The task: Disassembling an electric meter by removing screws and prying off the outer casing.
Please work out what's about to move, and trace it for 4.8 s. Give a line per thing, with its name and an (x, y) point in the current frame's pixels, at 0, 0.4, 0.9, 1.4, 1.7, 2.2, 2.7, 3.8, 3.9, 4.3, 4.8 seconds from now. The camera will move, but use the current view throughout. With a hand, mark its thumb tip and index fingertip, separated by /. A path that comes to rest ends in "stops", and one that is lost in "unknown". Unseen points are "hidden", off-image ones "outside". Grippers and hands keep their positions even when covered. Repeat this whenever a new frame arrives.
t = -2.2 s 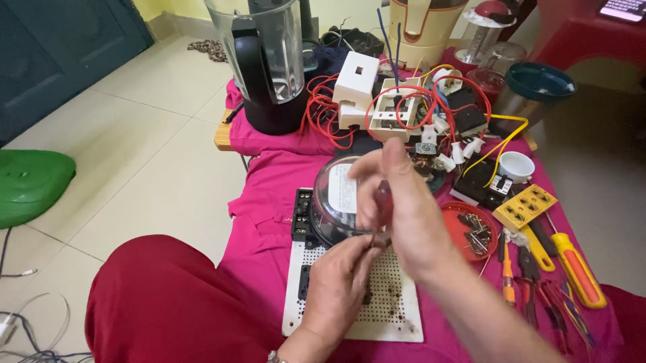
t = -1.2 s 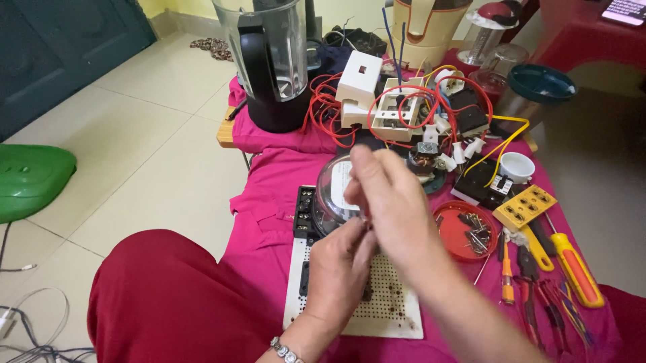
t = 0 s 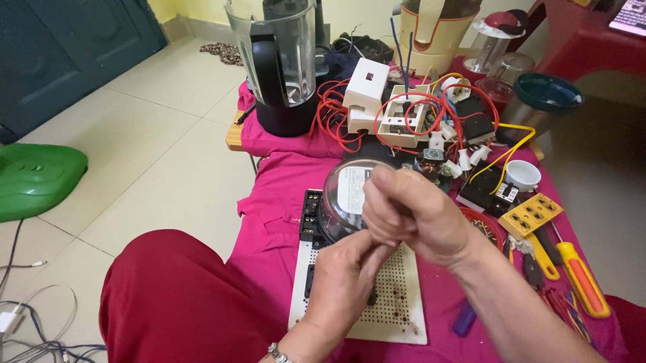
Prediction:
red-handled long screwdriver: hidden hidden (399, 199) (382, 194) (386, 194) (392, 195) (398, 196) (393, 223) (394, 218) (399, 197) (369, 192)
left hand: (389, 250)/(389, 240) (394, 253)/(394, 242) (383, 251)/(388, 240) (380, 251)/(379, 237) (390, 255)/(390, 242) (385, 252)/(384, 240) (383, 249)/(377, 251) (390, 255)/(388, 247) (393, 256)/(392, 243) (380, 250)/(377, 249) (377, 254)/(371, 251)
right hand: (379, 174)/(398, 221) (373, 173)/(370, 213) (377, 176)/(380, 175) (361, 189)/(358, 158) (374, 178)/(378, 221) (391, 158)/(381, 164) (366, 183)/(378, 170) (371, 169)/(373, 179) (382, 175)/(383, 210) (366, 184)/(388, 146) (343, 178)/(337, 171)

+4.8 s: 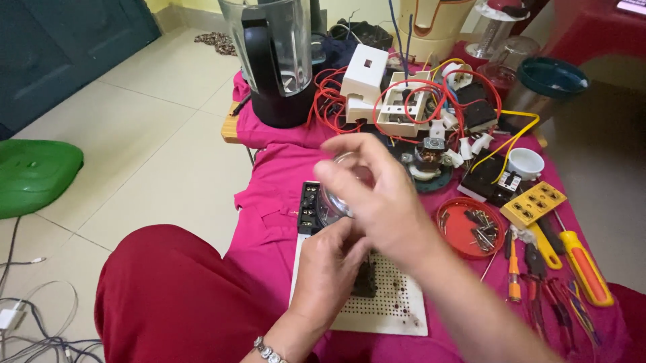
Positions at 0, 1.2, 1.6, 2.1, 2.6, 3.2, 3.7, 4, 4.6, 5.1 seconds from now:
red-handled long screwdriver: (361, 182) (364, 186) (365, 198) (365, 215) (381, 198) (391, 205) (388, 211) (398, 208) (400, 207) (435, 190)
black rectangular socket base: (358, 281) (358, 281) (358, 281) (358, 281) (358, 281) (358, 281) (358, 281) (354, 277) (340, 278) (345, 278)
left hand: (372, 244)/(366, 241) (368, 249)/(366, 243) (377, 256)/(375, 247) (373, 245)/(366, 246) (379, 251)/(372, 250) (381, 258)/(372, 253) (371, 270)/(366, 266) (372, 283)/(369, 268) (374, 273)/(364, 267) (380, 268)/(373, 262)
right hand: (333, 167)/(328, 160) (332, 187)/(328, 183) (352, 165)/(345, 214) (353, 192)/(362, 170) (368, 212)/(373, 171) (386, 213)/(388, 189) (378, 226)/(373, 195) (395, 214)/(385, 177) (404, 219)/(392, 165) (421, 194)/(416, 163)

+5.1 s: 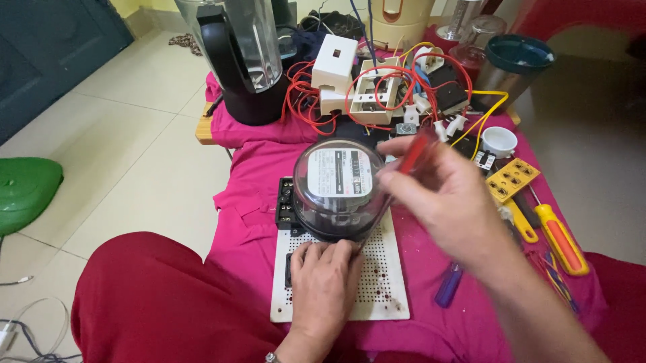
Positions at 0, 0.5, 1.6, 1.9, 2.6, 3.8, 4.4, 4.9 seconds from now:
red-handled long screwdriver: (401, 176) (570, 207) (571, 202) (591, 214) (585, 219) (584, 225) (574, 222) (549, 222)
black rectangular socket base: (323, 270) (342, 252) (342, 252) (342, 252) (342, 252) (342, 252) (342, 252) (320, 264)
left hand: (360, 258)/(353, 253) (436, 247)/(431, 246) (426, 212)/(418, 206) (428, 207)/(422, 196) (425, 202)/(420, 198) (463, 206)/(461, 205) (413, 248)/(415, 242) (357, 275)/(352, 251)
right hand: (387, 181)/(381, 151) (612, 189)/(613, 186) (606, 185)/(608, 181) (630, 199)/(629, 195) (618, 205)/(615, 199) (620, 214)/(620, 217) (615, 212)/(617, 214) (588, 212)/(588, 212)

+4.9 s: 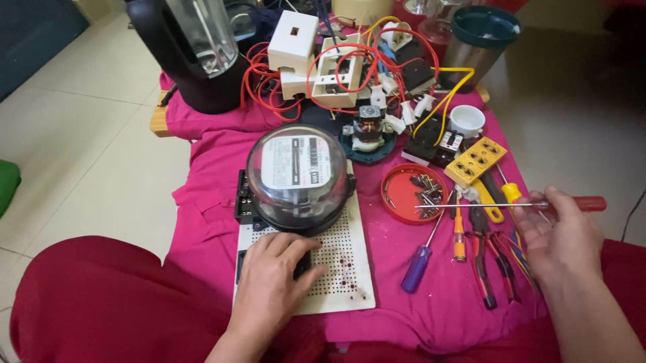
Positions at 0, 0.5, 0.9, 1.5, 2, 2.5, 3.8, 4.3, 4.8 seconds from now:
red-handled long screwdriver: (517, 205) (517, 203) (520, 231) (478, 242) (517, 236) (501, 213) (445, 228) (449, 190) (483, 176)
black rectangular socket base: (278, 265) (327, 259) (406, 234) (424, 199) (505, 172) (484, 157) (476, 157) stops
left hand: (322, 271)/(316, 247) (357, 270)/(342, 236) (428, 211)/(413, 195) (433, 141)/(410, 161) (410, 234)/(400, 212) (395, 256)/(396, 239) (372, 257)/(374, 242) (349, 255)/(351, 253) (360, 255)/(357, 254)
right hand: (554, 193)/(554, 193) (558, 190)/(555, 188) (529, 175)/(529, 179) (421, 204)/(418, 186) (518, 175)/(518, 178) (494, 161)/(501, 164) (428, 172)/(426, 174) (476, 136)/(457, 142) (545, 163)/(527, 172)

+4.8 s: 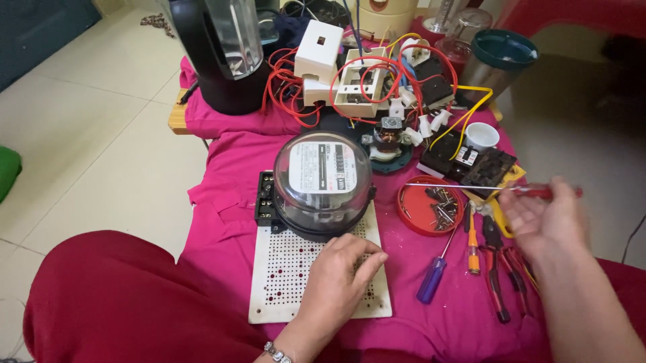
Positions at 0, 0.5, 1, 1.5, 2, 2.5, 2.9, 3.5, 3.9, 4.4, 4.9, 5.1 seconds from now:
red-handled long screwdriver: (500, 189) (472, 186) (497, 216) (497, 256) (497, 261) (488, 256) (474, 253) (430, 245) stops
purple-handled screwdriver: (438, 262) (438, 262) (438, 262) (460, 267) (478, 277) (478, 274) (469, 282) stops
left hand: (382, 258)/(377, 257) (386, 258)/(382, 257) (409, 271)/(404, 265) (462, 294)/(453, 267) (485, 308)/(475, 272) (472, 300)/(462, 258) (384, 261)/(382, 232) (262, 206)/(241, 204) (259, 200)/(259, 193) (248, 195)/(255, 186) (265, 179)/(264, 177) (266, 180)/(265, 178)
right hand: (559, 180)/(540, 187) (523, 192)/(510, 194) (526, 240)/(534, 242) (495, 292)/(495, 275) (492, 290)/(494, 279) (472, 275)/(487, 251) (423, 230)/(427, 220) (367, 163)/(373, 179) (367, 157)/(366, 177) (373, 161)/(372, 177) (376, 217)/(378, 226) (373, 270)/(383, 255)

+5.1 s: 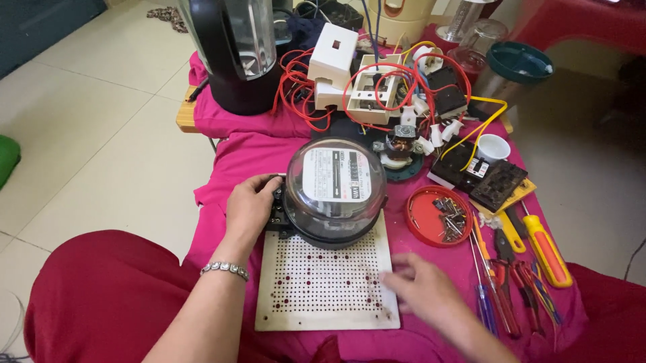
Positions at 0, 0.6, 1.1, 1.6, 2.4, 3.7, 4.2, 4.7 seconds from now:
electric meter on white perforated board: (329, 231) (327, 226) (325, 228) (329, 229) (330, 226) (355, 232) (336, 230) (298, 219)
left hand: (276, 182)/(274, 180) (263, 153)/(275, 154) (278, 169)/(283, 155) (298, 247)/(252, 230) (277, 234)/(255, 235) (286, 175)/(294, 185) (251, 211)/(261, 215) (216, 240)/(230, 237)
right hand: (383, 279)/(392, 263) (388, 284)/(394, 274) (386, 311)/(391, 315) (381, 304)/(397, 305) (392, 296)/(398, 294) (406, 300)/(397, 275) (412, 259)/(404, 242) (371, 212)/(368, 198)

